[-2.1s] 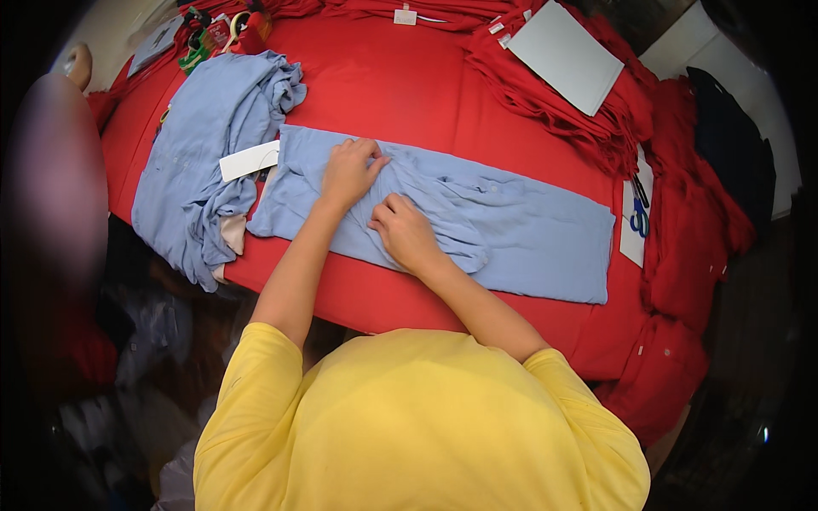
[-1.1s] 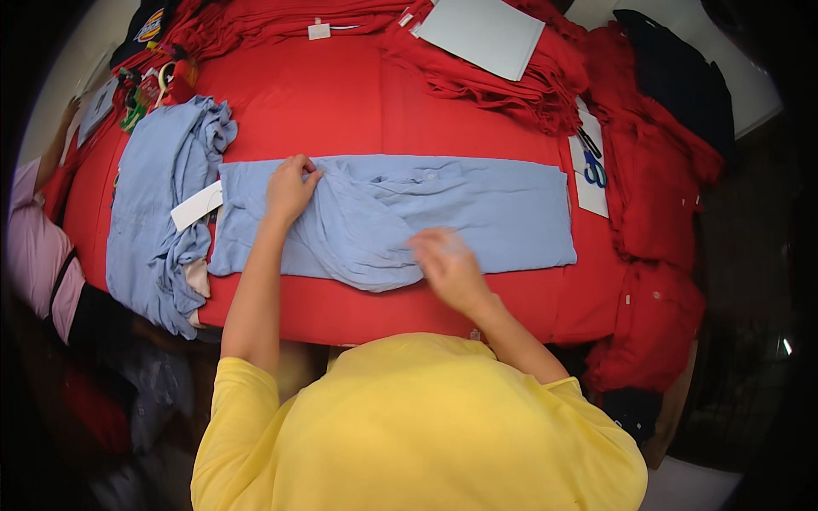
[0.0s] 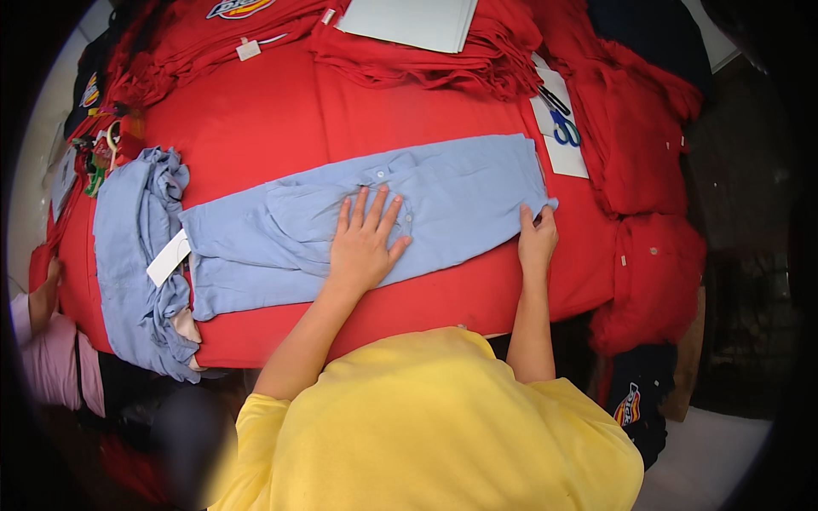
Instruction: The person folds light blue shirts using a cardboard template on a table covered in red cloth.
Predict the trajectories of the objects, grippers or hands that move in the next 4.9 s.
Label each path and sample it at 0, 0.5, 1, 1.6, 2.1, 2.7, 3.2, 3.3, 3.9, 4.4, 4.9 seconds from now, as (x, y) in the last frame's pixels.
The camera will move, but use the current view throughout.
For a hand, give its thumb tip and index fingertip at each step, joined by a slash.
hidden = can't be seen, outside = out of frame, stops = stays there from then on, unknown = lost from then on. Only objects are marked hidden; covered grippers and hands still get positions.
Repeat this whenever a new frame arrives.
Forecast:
light blue shirt: (371, 222) (315, 234) (317, 230) (318, 231) (319, 232) (318, 233) (316, 236) (316, 236) (274, 234) (244, 247) (321, 235)
left hand: (404, 237)/(396, 198) (358, 228)/(328, 187) (383, 247)/(378, 214) (434, 260)/(435, 223) (441, 247)/(446, 220) (434, 185)/(436, 181) (433, 185)/(433, 179) (433, 183)/(433, 174) (266, 215)/(254, 207) (196, 257)/(183, 255) (279, 272)/(271, 275)
right hand: (518, 208)/(527, 218) (423, 250)/(412, 239) (411, 147)/(421, 143) (444, 190)/(445, 185) (449, 179)/(455, 182) (453, 213)/(458, 217) (458, 232)/(470, 237) (459, 216)/(465, 218) (419, 217)/(411, 187) (286, 252)/(290, 202) (342, 187)/(347, 144)

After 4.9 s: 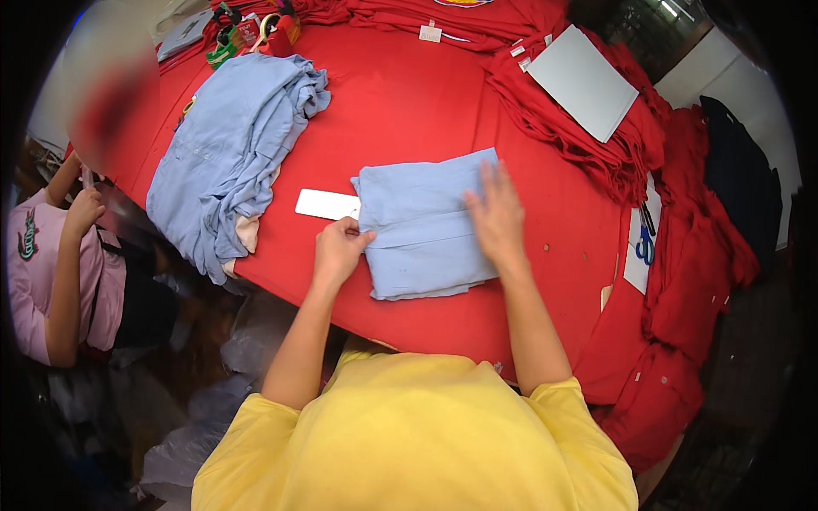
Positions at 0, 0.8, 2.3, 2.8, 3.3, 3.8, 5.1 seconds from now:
light blue shirt: (427, 226) (447, 214) (373, 213) (376, 218) (376, 219) (386, 213) (138, 147)
left hand: (369, 235)/(357, 234) (381, 217)/(363, 196) (356, 134)/(349, 140) (381, 236)/(373, 193) (386, 259)/(379, 242) (367, 156)/(349, 155) (130, 120)/(126, 115)
right hand: (468, 198)/(489, 166) (448, 267)/(454, 263) (456, 170)/(449, 168) (448, 184)/(447, 181) (446, 184)/(445, 179) (459, 188)/(452, 170) (174, 121)/(169, 113)

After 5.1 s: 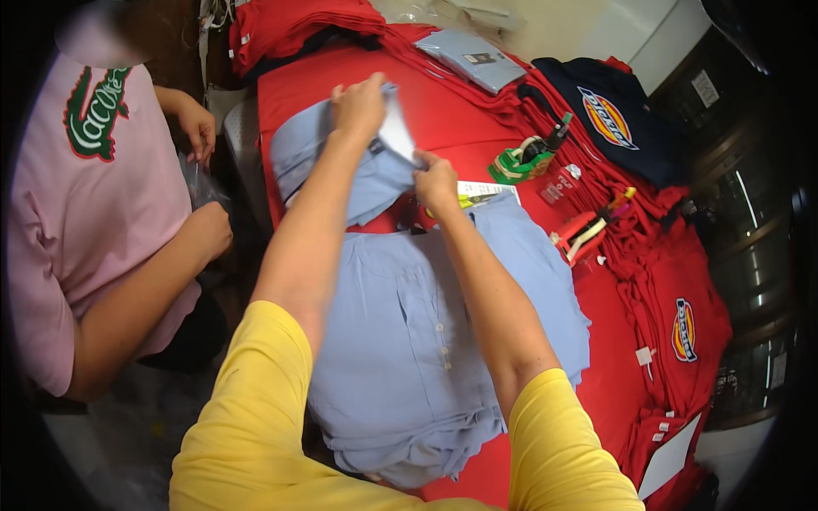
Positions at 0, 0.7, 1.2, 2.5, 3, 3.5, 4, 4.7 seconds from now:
light blue shirt: (428, 332) (428, 332) (437, 336) (498, 402) hidden hidden hidden (532, 500)
left hand: (371, 104)/(372, 88) (366, 317)/(357, 285) (368, 367)/(366, 349) (477, 310)/(483, 288) unknown
right hand: (413, 176)/(415, 155) (550, 321)/(562, 310) (576, 320)/(572, 325) (725, 283)/(723, 275) unknown

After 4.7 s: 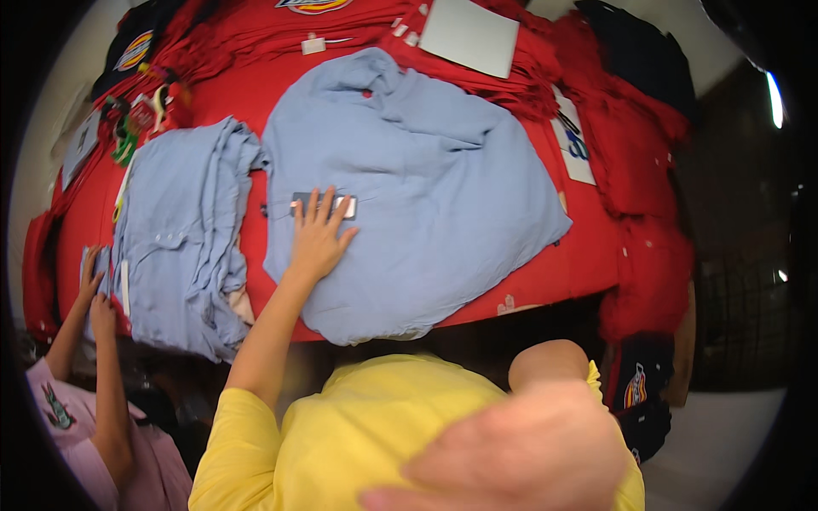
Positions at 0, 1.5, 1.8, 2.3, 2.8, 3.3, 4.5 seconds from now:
light blue shirt: (403, 198) (411, 206) (412, 215) (415, 216) (412, 217) (414, 210) (415, 242)
left hand: (348, 232)/(340, 199) (361, 153)/(351, 126) (360, 153)/(347, 124) (357, 220)/(345, 188) (349, 227)/(348, 207) (259, 240)/(261, 217) (302, 210)/(280, 192)
right hand: outside (534, 120)/(542, 104) (502, 168)/(516, 150) (561, 250)/(574, 244) (535, 229)/(543, 210) (521, 208)/(528, 191) (446, 112)/(439, 100)

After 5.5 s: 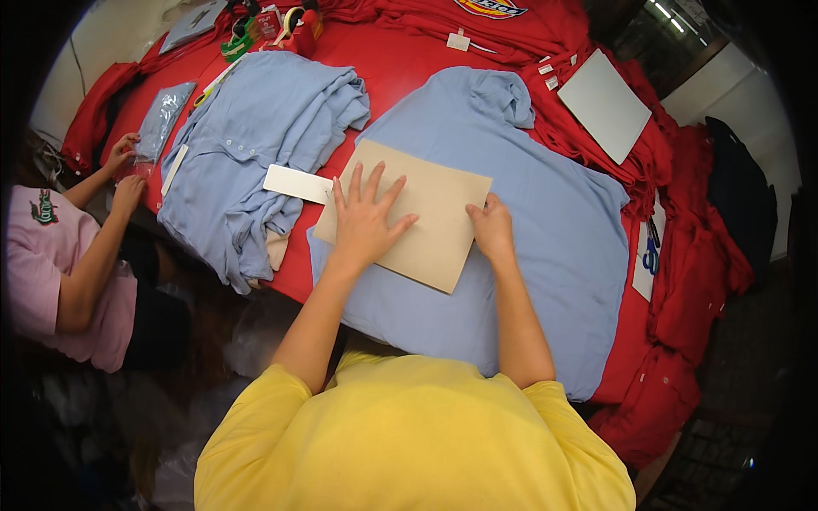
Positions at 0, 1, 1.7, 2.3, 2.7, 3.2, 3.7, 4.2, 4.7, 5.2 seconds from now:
light blue shirt: (492, 236) (493, 230) (465, 252) (476, 264) (485, 275) (488, 279) (477, 277) (470, 272) stops
tan cardboard template: (404, 215) (402, 210) (344, 202) (346, 187) stops
left hand: (404, 214)/(394, 179) (409, 230)/(386, 180) (397, 224)/(379, 189) (396, 237)/(391, 210) (384, 226)/(376, 216) (376, 220)/(375, 211) (364, 236)/(370, 218) (370, 258)/(378, 238) (372, 262)/(390, 241) (365, 248)/(387, 235)
right hand: (470, 206)/(476, 207) (473, 99)/(473, 82) (399, 210)/(397, 176) (589, 222)/(579, 200) (623, 307)/(630, 300) (613, 327)/(617, 320) (591, 266)/(603, 255) (435, 215)/(437, 214) (472, 405)/(487, 414) (344, 327)/(340, 309)

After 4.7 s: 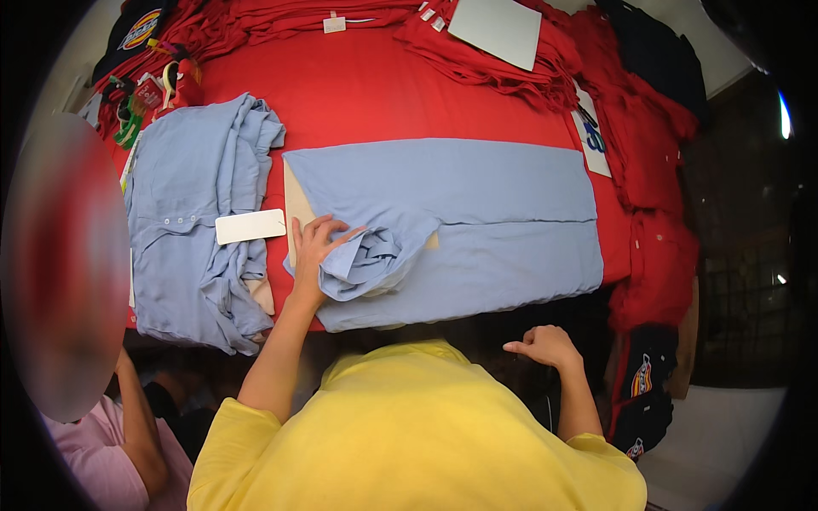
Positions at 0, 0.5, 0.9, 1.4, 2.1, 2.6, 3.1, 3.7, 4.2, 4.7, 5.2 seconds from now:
light blue shirt: (441, 230) (443, 229) (444, 239) (449, 231) (447, 225) (448, 227) (447, 232) (438, 230) (436, 233) (425, 233) (438, 195)
left hand: (353, 259)/(360, 231) (340, 249)/(354, 228) (333, 251)/(346, 243) (346, 252)/(346, 227) (349, 261)/(347, 224) (347, 260)/(343, 221) (351, 258)/(345, 219) (353, 256)/(349, 220) (341, 212)/(344, 216) (338, 192)/(345, 219) (332, 212)/(321, 192)
right hand: (505, 340)/(523, 341) (362, 329)/(351, 315) (482, 364)/(472, 366) (526, 206)/(527, 198) (510, 172)/(516, 163) (557, 209)/(572, 202) (482, 153)/(483, 148) (447, 188)/(456, 165) (388, 343)/(401, 330) (413, 336)/(432, 323) (518, 260)/(525, 242)

